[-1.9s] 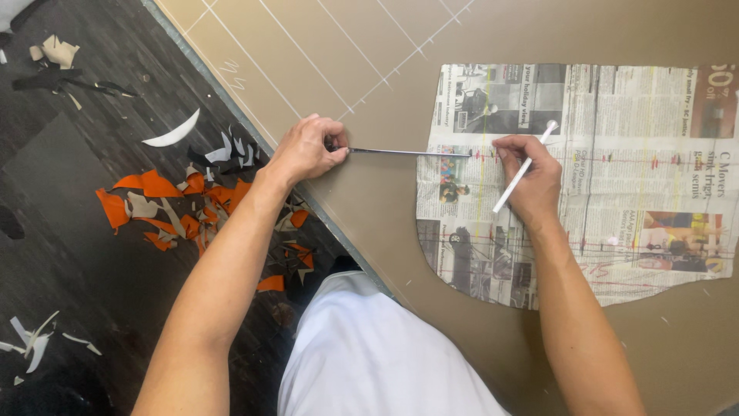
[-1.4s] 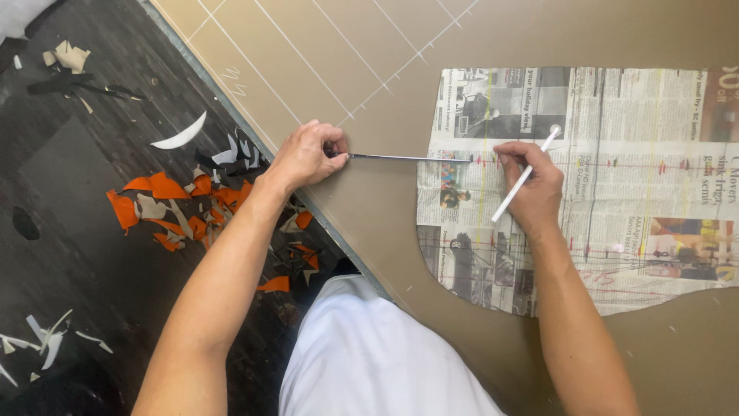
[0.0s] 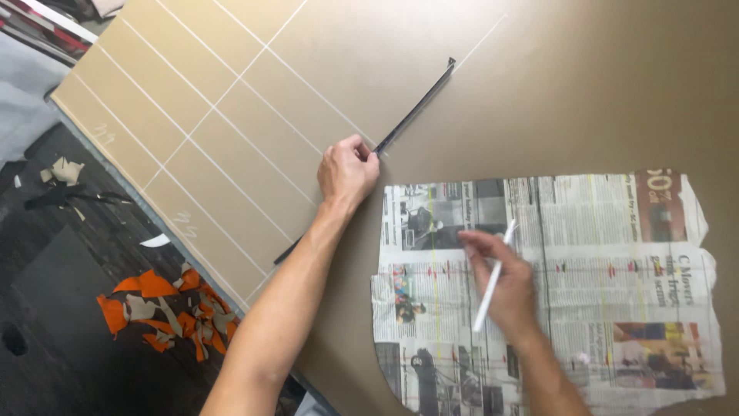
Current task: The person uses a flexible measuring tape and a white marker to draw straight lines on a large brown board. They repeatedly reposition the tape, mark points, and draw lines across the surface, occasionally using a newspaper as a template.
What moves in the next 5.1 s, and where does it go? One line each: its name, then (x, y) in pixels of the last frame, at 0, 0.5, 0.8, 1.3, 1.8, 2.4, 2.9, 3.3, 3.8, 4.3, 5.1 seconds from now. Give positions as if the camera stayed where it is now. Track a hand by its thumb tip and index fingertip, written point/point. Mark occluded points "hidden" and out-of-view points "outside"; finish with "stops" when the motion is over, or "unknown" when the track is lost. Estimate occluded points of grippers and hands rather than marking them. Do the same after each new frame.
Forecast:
black tape measure: (381, 146) (381, 150) (382, 151) (383, 151) (385, 152) (386, 149) (384, 148) (392, 152) (394, 148) (374, 137) (698, 380)
white marker pencil: (494, 276) (512, 109) (475, 78) (479, 74) (546, 56) (531, 65) (528, 66) (540, 73) (552, 79) outside outside
left hand: (372, 154)/(367, 158) (375, 156)/(367, 161) (375, 158)/(368, 162) (375, 161)/(368, 166) (375, 162)/(368, 166) (377, 159)/(368, 164) (378, 158)/(370, 162) (379, 158)/(371, 161) (383, 159)/(375, 161) (366, 145)/(357, 146) (685, 381)/(669, 376)
right hand: (466, 253)/(460, 237) (488, 91)/(485, 80) (456, 73)/(456, 54) (455, 71)/(457, 55) (500, 38)/(483, 58) (481, 64)/(483, 66) (480, 67)/(486, 69) (485, 64)/(490, 70) (501, 71)/(504, 70) (732, 387)/outside outside

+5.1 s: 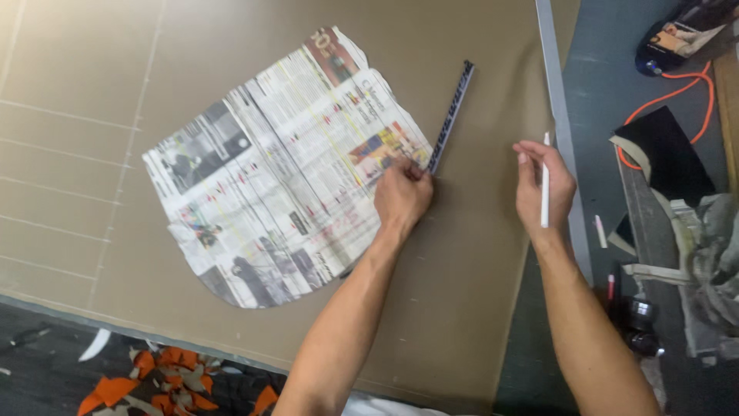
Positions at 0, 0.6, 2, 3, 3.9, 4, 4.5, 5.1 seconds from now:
black tape measure: (431, 168) (449, 160) (448, 161) (448, 159) (451, 157) (447, 158) (449, 157) (456, 166)
white marker pencil: (545, 179) (494, 101) (538, 56) (529, 58) (520, 59) (517, 57) (518, 56) (562, 75)
left hand: (424, 173)/(417, 178) (439, 178)/(434, 182) (441, 183)/(434, 182) (441, 181)/(435, 182) (442, 182)/(436, 181) (441, 181)/(435, 184) (442, 180)/(437, 180) (447, 182)/(439, 187)
right hand: (523, 157)/(524, 145) (468, 107)/(465, 82) (500, 51)/(485, 54) (490, 67)/(486, 63) (480, 70)/(480, 68) (481, 73)/(480, 70) (481, 70)/(480, 68) (532, 53)/(519, 48)

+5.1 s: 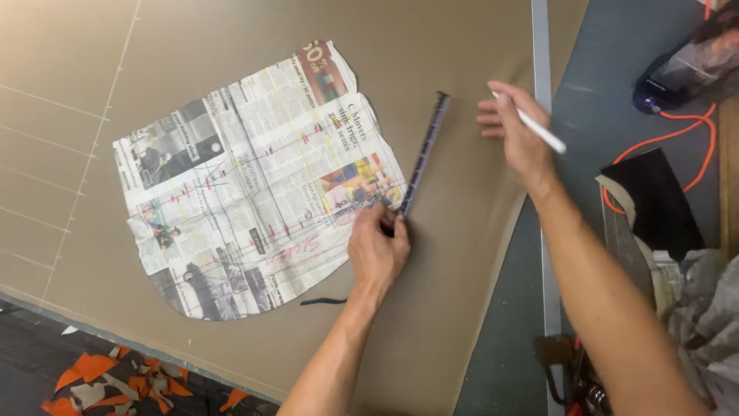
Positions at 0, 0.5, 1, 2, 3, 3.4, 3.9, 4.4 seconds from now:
black tape measure: (403, 210) (420, 362) (498, 401) (472, 389) stops
white marker pencil: (529, 121) (515, 360) outside (557, 380) (548, 226) (567, 207) (674, 387) outside
newspaper template: (260, 185) (260, 185) (260, 185) (241, 187) (241, 181) (237, 187) (307, 181) (702, 275)
long metal ruler: (543, 98) (543, 98) (548, 217) (535, 209) (541, 139) (569, 118) (712, 181) (651, 242)
left hand: (399, 219)/(391, 224) (459, 338)/(436, 284) (542, 412)/(547, 364) (317, 267)/(269, 220) (295, 226)/(238, 202) (268, 242)/(237, 208) (416, 259)/(423, 211) (658, 356)/(697, 314)
right hand: (499, 95)/(489, 86) (487, 320)/(478, 300) outside (536, 355)/(550, 346) (528, 223)/(545, 214) (559, 193)/(563, 187) (665, 334)/(678, 324) outside

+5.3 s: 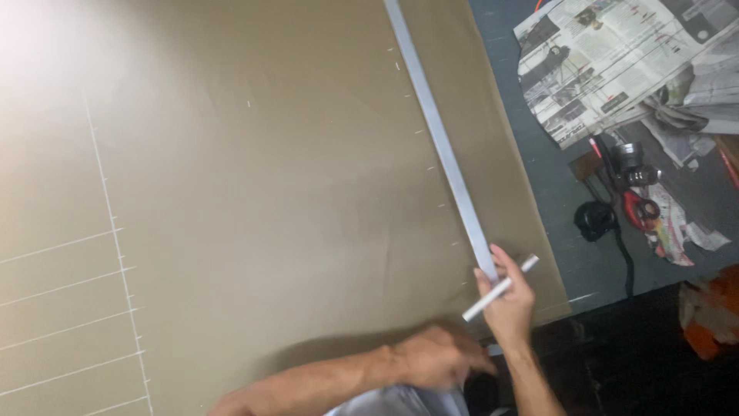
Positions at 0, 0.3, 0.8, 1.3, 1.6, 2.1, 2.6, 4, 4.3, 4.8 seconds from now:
white marker pencil: (500, 288) (444, 219) (508, 361) (477, 356) (469, 360) (471, 355) stops
long metal ruler: (441, 144) (419, 175) (435, 212) (432, 211) (431, 211) (429, 191) (423, 166) (426, 166) (428, 191) (432, 194)
left hand: (458, 377)/(490, 372) (379, 201)/(391, 193) (407, 152)/(401, 123) (412, 157)/(405, 127) (412, 159)/(408, 126) (415, 161)/(409, 124) (416, 158)/(409, 120) (416, 152)/(394, 78) (411, 154)/(395, 79) (412, 168)/(399, 79)
right hand: (476, 275)/(491, 248) (431, 225)/(442, 204) (499, 358)/(507, 345) (463, 341)/(475, 335) (459, 334)/(467, 325) (463, 332)/(470, 323) stops

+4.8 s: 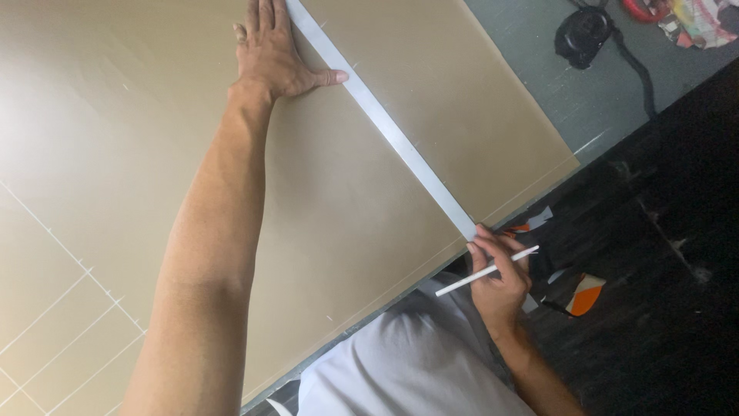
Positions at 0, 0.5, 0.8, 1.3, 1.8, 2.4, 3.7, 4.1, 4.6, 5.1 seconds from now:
white marker pencil: (487, 270) (493, 267) (488, 271) (509, 282) (510, 165) (392, 96) hidden (495, 285) (424, 352) (410, 359)
long metal ruler: (375, 112) (365, 98) (353, 94) (341, 100) (344, 92) (352, 99) (328, 96) (316, 134) (271, 208) (278, 225)
left hand: (345, 93)/outside (348, 91)/outside (344, 95)/outside (335, 101)/(264, 18) (343, 82)/(288, 24) (356, 115)/(288, 26) (345, 123)/(283, 44) (336, 129)/(256, 79) (271, 212)/(201, 138) (277, 225)/(209, 149)
right hand: (471, 247)/(475, 236) (476, 246)/(481, 235) (472, 249)/(477, 238) (493, 254)/(500, 235) (477, 140)/(466, 133) (364, 87)/(359, 77) (461, 214)/(456, 220) (463, 264)/(459, 281) (388, 329)/(387, 344) (380, 332)/(379, 348)

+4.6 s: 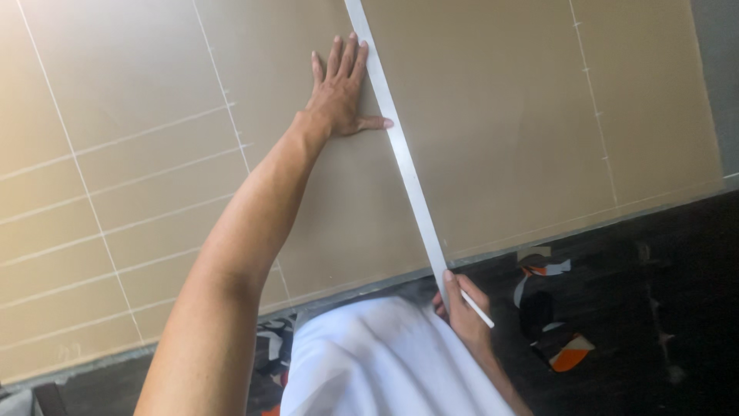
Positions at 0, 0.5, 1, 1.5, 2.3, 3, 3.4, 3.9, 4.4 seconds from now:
white marker pencil: (472, 304) (458, 305) (462, 297) (457, 295) stops
long metal ruler: (393, 127) (389, 146) (389, 124) (388, 119) (389, 101) (394, 122) (394, 127) (395, 127) (395, 106)
left hand: (390, 131)/(359, 44) (385, 147)/(357, 58) (390, 137)/(362, 47) (391, 133)/(364, 45) (396, 129)/(366, 38) (395, 139)/(365, 40) (394, 144)/(364, 47) (394, 144)/(365, 46) (398, 140)/(370, 36)
right hand: (447, 273)/(437, 288) (439, 273)/(429, 288) (441, 266)/(432, 281) (438, 263)/(429, 282) (442, 260)/(433, 276) stops

